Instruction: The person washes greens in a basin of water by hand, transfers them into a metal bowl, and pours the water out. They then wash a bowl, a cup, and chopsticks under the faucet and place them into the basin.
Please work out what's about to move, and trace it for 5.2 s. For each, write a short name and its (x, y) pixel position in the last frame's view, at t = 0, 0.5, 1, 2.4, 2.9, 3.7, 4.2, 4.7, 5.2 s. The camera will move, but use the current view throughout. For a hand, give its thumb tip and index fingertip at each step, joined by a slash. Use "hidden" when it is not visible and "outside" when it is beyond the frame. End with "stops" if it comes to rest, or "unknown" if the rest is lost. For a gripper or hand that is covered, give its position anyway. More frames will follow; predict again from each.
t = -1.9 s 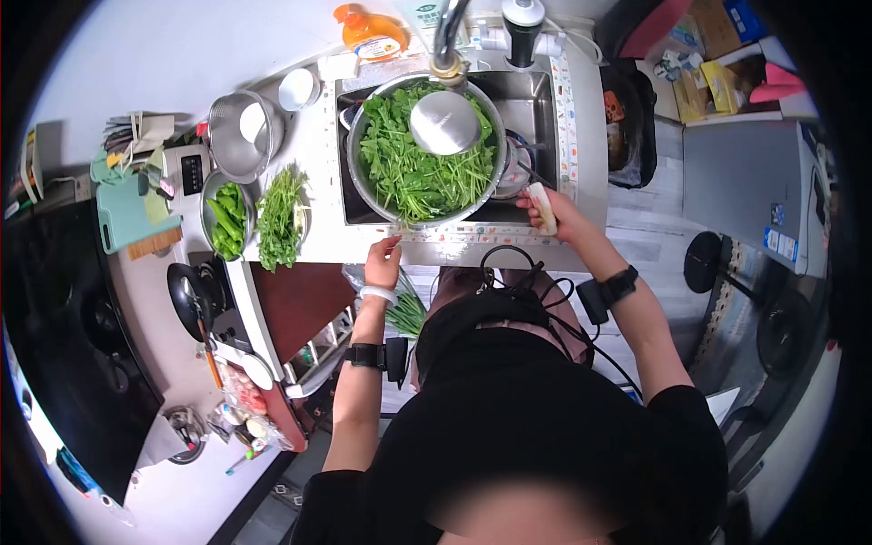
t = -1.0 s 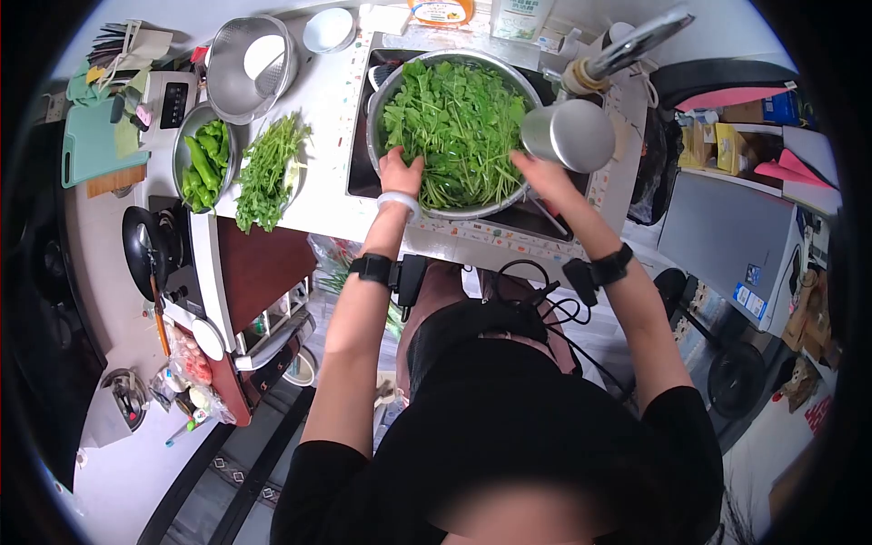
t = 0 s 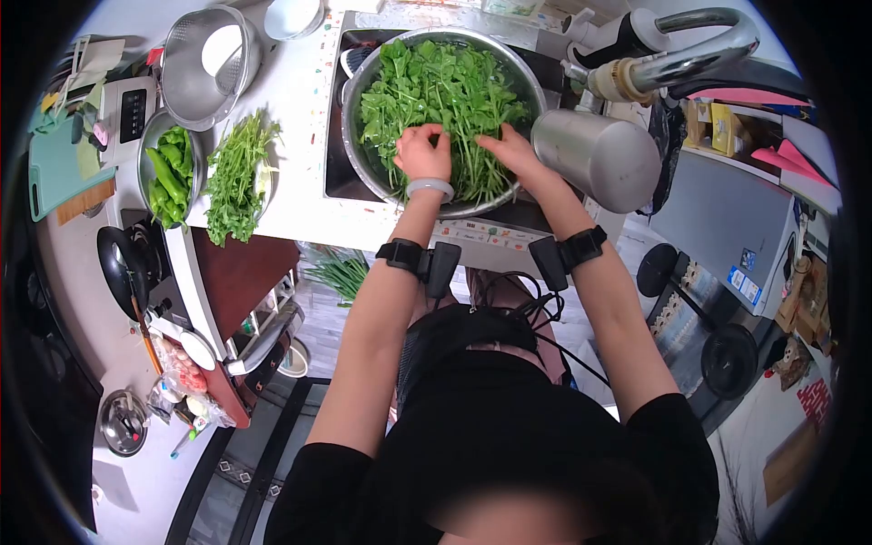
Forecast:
left hand: (444, 138)/(435, 135) (444, 139)/(452, 140) (453, 157)/(459, 151) (467, 170)/(464, 162) (401, 158)/(384, 137) (387, 131)/(376, 128) (361, 157)/(358, 149) (388, 168)/(380, 157) (366, 163)/(359, 153)
right hand: (486, 138)/(494, 125) (462, 136)/(447, 119) (471, 139)/(467, 132) (579, 134)/(583, 117) (666, 151)/(677, 143) (478, 137)/(500, 109) (500, 130)/(511, 103) (504, 133)/(510, 121) (493, 117)/(492, 113)

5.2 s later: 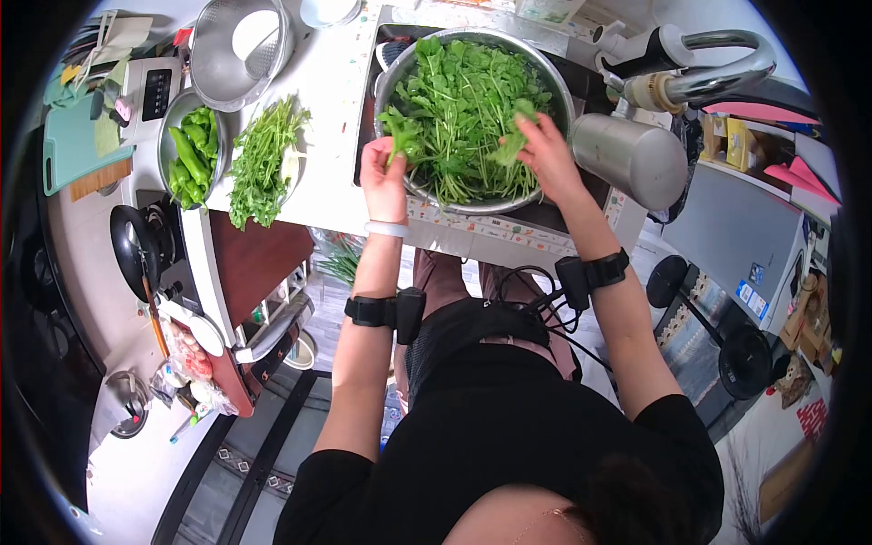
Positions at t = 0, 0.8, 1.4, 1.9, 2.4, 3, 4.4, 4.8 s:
large pile of leafy greens: (467, 117) (474, 118) (475, 120) (474, 120) (467, 121) (466, 116) (437, 103) (445, 115)
left hand: (400, 153)/(395, 143) (461, 139)/(412, 126) (433, 138)/(425, 121) (428, 137)/(425, 124) (427, 136)/(424, 124) (426, 136)/(421, 125) (464, 134)/(438, 122) (490, 129)/(479, 122)
right hand: (526, 118)/(523, 115) (537, 143)/(548, 126) (517, 144)/(520, 135) (513, 139)/(535, 123) (525, 130)/(538, 116) (494, 142)/(523, 112) (523, 143)/(526, 113) (541, 144)/(542, 111)

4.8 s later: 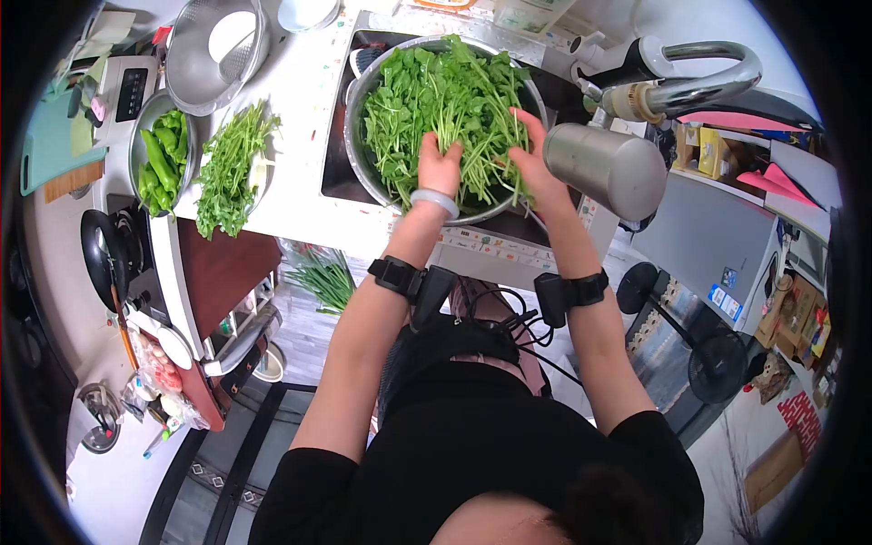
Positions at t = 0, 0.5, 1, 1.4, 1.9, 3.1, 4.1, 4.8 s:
bunch of long-stemmed leafy greens: (480, 120) (476, 106) (487, 126) (495, 121) (511, 97) (524, 95) (521, 143) (515, 141)
left hand: (461, 139)/(451, 131) (474, 145)/(456, 138) (499, 140)/(490, 136) (498, 118)/(509, 120) (518, 72)/(553, 79) (548, 76)/(555, 77) (534, 146)/(551, 154) (520, 178)/(482, 130)
right hand: (512, 154)/(515, 121) (481, 142)/(496, 118) (520, 152)/(523, 118) (586, 52)/(600, 35) (549, 68)/(553, 45) (579, 105)/(566, 88) (600, 65)/(578, 52) (512, 136)/(503, 135)

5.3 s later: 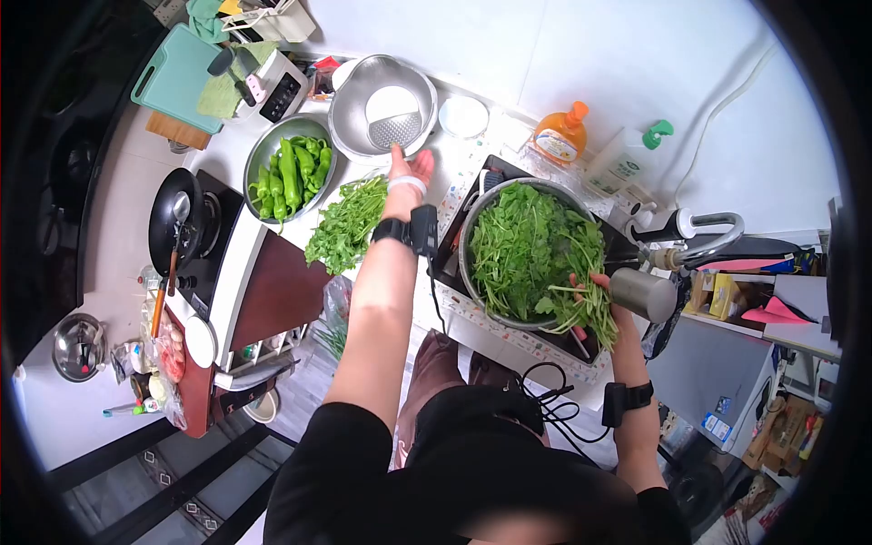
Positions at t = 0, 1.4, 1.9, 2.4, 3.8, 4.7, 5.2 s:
perforated metal colander bowl: (383, 109) (446, 173) (411, 136) (394, 128) stops
bunch of long-stemmed leafy greens: (586, 279) (583, 306) (584, 308) (572, 295) (366, 97) (379, 114) (379, 114)
left hand: (395, 145)/(414, 152) (435, 238)/(408, 222) (416, 178)/(425, 176) (401, 163)/(410, 161) (357, 318)/(360, 312) (452, 296)/(454, 288) (489, 301)/(491, 295)
right hand: (596, 276)/(578, 276) (597, 288)/(581, 289) (593, 289)/(581, 288) (581, 280)/(558, 280) (358, 119)/(370, 85) (566, 269)/(568, 255) (532, 258)/(552, 247)

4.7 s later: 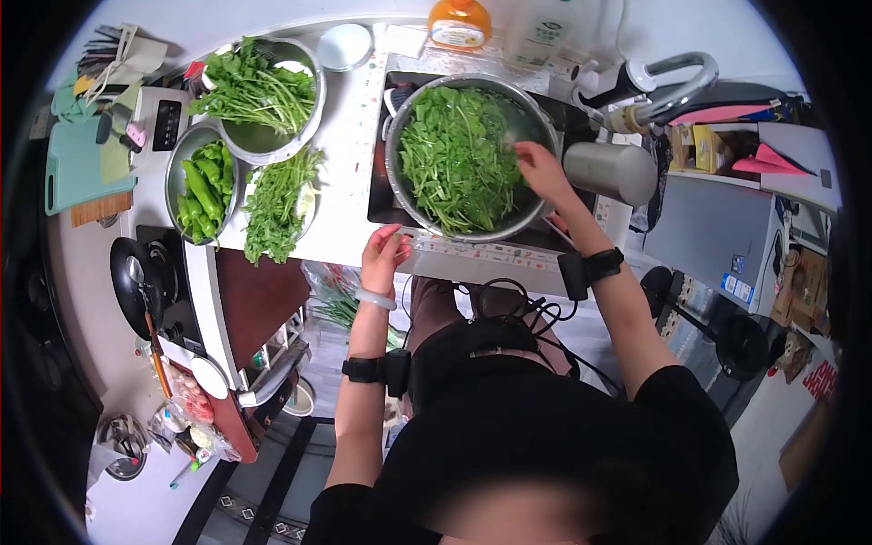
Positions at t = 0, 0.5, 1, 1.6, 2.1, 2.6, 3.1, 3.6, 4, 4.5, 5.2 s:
left hand: (396, 237)/(397, 228) (439, 227)/(440, 219) (425, 204)/(420, 191) (448, 185)/(417, 174) (468, 181)/(415, 161) (460, 183)/(413, 162) (445, 181)/(409, 165) (441, 175)/(417, 162) (460, 185)/(422, 153) (465, 187)/(450, 150) (488, 200)/(487, 199)
right hand: (518, 161)/(515, 145) (478, 160)/(498, 142) (504, 153)/(515, 134) (493, 163)/(496, 140) (488, 173)/(507, 126) (487, 172)/(507, 131) (503, 162)/(518, 134) (496, 165)/(512, 136) (488, 184)/(505, 132) (486, 183)/(503, 139) (476, 118)/(480, 106)

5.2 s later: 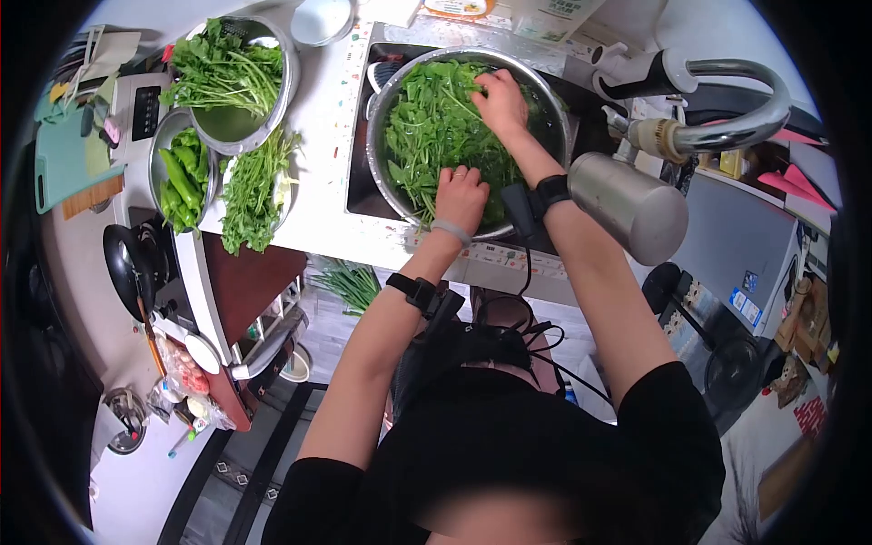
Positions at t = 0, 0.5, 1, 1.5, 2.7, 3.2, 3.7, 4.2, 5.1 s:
large pile of leafy greens: (450, 138) (458, 137) (454, 141) (462, 140) (463, 139) (461, 139) (475, 138) (470, 137) (466, 147)
left hand: (481, 195)/(481, 193) (477, 214)/(479, 207) (424, 187)/(416, 163) (429, 164)/(413, 156) (432, 162)/(397, 144) (434, 175)/(413, 132) (453, 161)/(434, 118) (472, 142)/(473, 147) (496, 124)/(521, 126)
right hand: (474, 98)/(480, 84) (525, 101)/(526, 87) (476, 181)/(454, 167) (536, 157)/(532, 144) (490, 158)/(518, 118) (496, 170)/(513, 118) (517, 156)/(515, 122) (564, 165)/(553, 128) (547, 192)/(551, 140)

